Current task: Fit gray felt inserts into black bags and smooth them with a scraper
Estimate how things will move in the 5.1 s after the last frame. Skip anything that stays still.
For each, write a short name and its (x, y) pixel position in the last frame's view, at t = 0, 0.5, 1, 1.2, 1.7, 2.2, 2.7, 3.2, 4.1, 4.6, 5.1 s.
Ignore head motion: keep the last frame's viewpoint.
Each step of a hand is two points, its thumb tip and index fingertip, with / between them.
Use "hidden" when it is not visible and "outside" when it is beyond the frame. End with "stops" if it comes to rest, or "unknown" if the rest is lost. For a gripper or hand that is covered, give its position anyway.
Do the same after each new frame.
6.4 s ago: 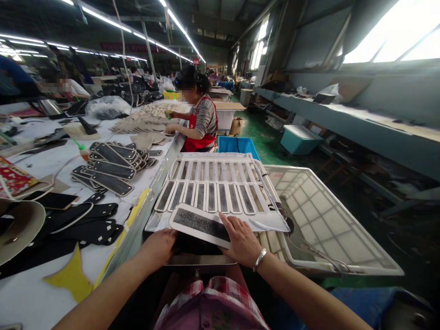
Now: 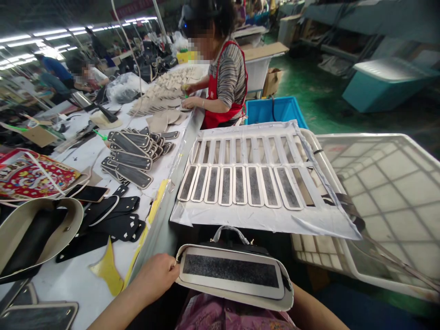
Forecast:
gray felt insert with cream border: (230, 271) (225, 273) (222, 271) (220, 275) (220, 273) (225, 266) (226, 270) (227, 271) (227, 272) (226, 268) (222, 272)
black bag with cream lining: (232, 251) (227, 258) (222, 255) (220, 260) (220, 259) (224, 256) (227, 256) (228, 257) (228, 257) (226, 253) (223, 257)
left hand: (178, 263)/(167, 277) (177, 257)/(174, 271) (179, 260)/(176, 273) (179, 260)/(176, 273) (180, 258)/(179, 271) (171, 252)/(173, 271) (176, 262)/(174, 273) (177, 259)/(177, 274) (178, 261)/(176, 274) (183, 257)/(179, 267) (180, 260)/(175, 274)

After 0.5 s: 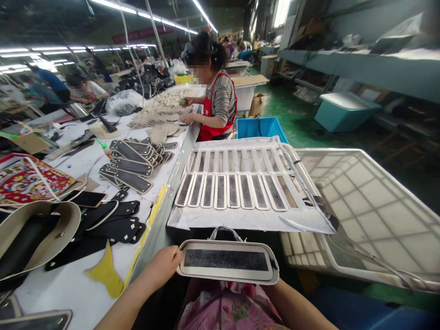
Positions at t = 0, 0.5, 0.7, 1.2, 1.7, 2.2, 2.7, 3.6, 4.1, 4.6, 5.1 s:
left hand: (182, 248)/(180, 261) (183, 252)/(180, 265) (184, 252)/(180, 264) (184, 250)/(182, 263) (178, 242)/(178, 260) (181, 253)/(179, 264) (183, 249)/(182, 264) (184, 251)/(182, 264) (187, 248)/(183, 259) (185, 252)/(179, 264) (241, 285)/(255, 266)

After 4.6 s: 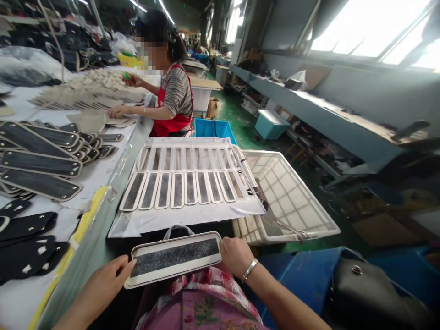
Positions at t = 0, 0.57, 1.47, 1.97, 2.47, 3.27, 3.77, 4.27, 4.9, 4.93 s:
gray felt insert with cream border: (175, 257) (170, 258) (170, 257) (169, 258) (169, 257) (173, 254) (173, 259) (179, 258) (185, 266) (186, 267)
black bag with cream lining: (175, 244) (171, 245) (171, 244) (170, 245) (170, 244) (175, 241) (173, 246) (179, 243) (184, 259) (184, 260)
left hand: (128, 262)/(120, 279) (193, 275)/(206, 253) (195, 277)/(205, 254) (195, 278)/(204, 254) (198, 284)/(204, 253) (191, 287)/(200, 257) (134, 265)/(139, 250) (143, 258)/(155, 242) (211, 250)/(219, 253) (210, 251)/(218, 253)
right hand: (221, 242)/(224, 251) (220, 244)/(221, 253) (219, 244)/(222, 252) (217, 243)/(219, 253) (216, 242)/(219, 248) (209, 243)/(217, 244) (213, 252)/(209, 245) (218, 252)/(220, 249) (222, 260)/(215, 245) (222, 261)/(215, 246)

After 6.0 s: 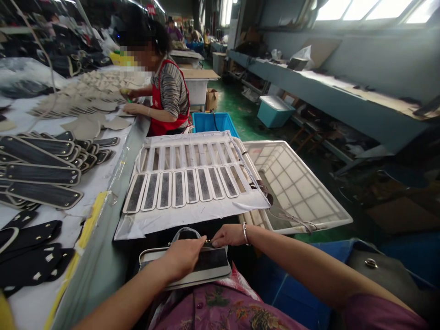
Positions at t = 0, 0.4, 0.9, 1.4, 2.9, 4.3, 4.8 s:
gray felt insert with cream border: (191, 262) (188, 264) (182, 263) (176, 263) (181, 263) (180, 261) (177, 257)
black bag with cream lining: (189, 252) (188, 251) (182, 252) (176, 252) (180, 252) (180, 247) (177, 245)
left hand: (197, 252)/(207, 238) (189, 255)/(201, 245) (164, 260)/(182, 247) (139, 260)/(157, 251) (203, 281)/(206, 279) (155, 276)/(154, 277) (145, 273)/(144, 272)
right hand: (212, 246)/(212, 250) (204, 248)/(199, 247) (187, 249)/(182, 250) (162, 252)/(156, 253) (223, 278)/(220, 277) (185, 285)/(175, 270) (165, 281)/(157, 267)

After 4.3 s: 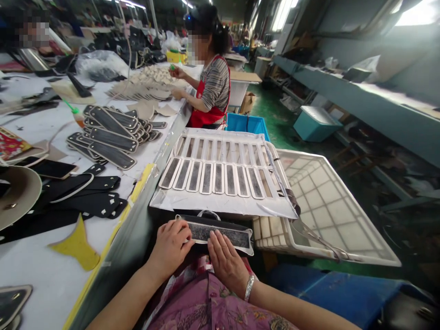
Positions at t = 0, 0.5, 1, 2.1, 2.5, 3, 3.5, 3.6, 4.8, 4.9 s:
gray felt insert with cream border: (213, 235) (212, 230) (211, 229) (223, 241) (217, 237) (223, 230) (220, 232) (219, 233) (212, 232) (213, 236)
black bag with cream lining: (214, 224) (213, 221) (213, 218) (231, 233) (220, 229) (219, 221) (215, 225) (215, 226) (212, 221) (211, 223)
yellow plastic scraper: (77, 245) (77, 245) (77, 245) (194, 224) (273, 252) (255, 249) (251, 246) (251, 247) (250, 252) (256, 247)
left hand: (193, 239)/(192, 240) (184, 234)/(184, 233) (167, 229)/(168, 213) (201, 310)/(225, 313) (245, 225)/(250, 224) (245, 230)/(261, 234) (243, 211)/(249, 238) (245, 215)/(247, 238) (249, 225)/(249, 237) (245, 219)/(243, 233)
right hand: (214, 257)/(208, 241) (199, 247)/(192, 234) (166, 254)/(170, 223) (213, 231)/(196, 233) (278, 238)/(280, 258) (257, 222)/(260, 231) (246, 216)/(253, 226) (246, 216)/(252, 226) (246, 222)/(251, 233) (257, 221)/(260, 235)

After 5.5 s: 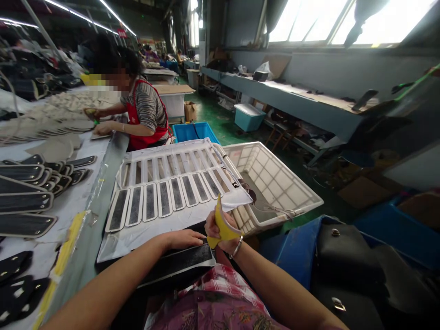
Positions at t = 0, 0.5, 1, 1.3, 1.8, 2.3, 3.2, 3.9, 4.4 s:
gray felt insert with cream border: (175, 264) (179, 263) (172, 267) (168, 269) (167, 269) (167, 265) (163, 261) (163, 269) (162, 265)
black bag with cream lining: (175, 257) (177, 258) (170, 258) (165, 257) (166, 257) (166, 251) (161, 249) (160, 256) (159, 253)
yellow plastic scraper: (223, 228) (225, 229) (218, 237) (243, 246) (241, 284) (229, 268) (212, 262) (229, 236) (200, 225)
right hand: (222, 209)/(212, 226) (221, 209)/(212, 227) (222, 212)/(212, 229) (242, 219)/(235, 234) (234, 273)/(230, 271) (220, 267)/(219, 274) (204, 256)/(203, 257) (221, 228)/(219, 231) (201, 225)/(201, 227)

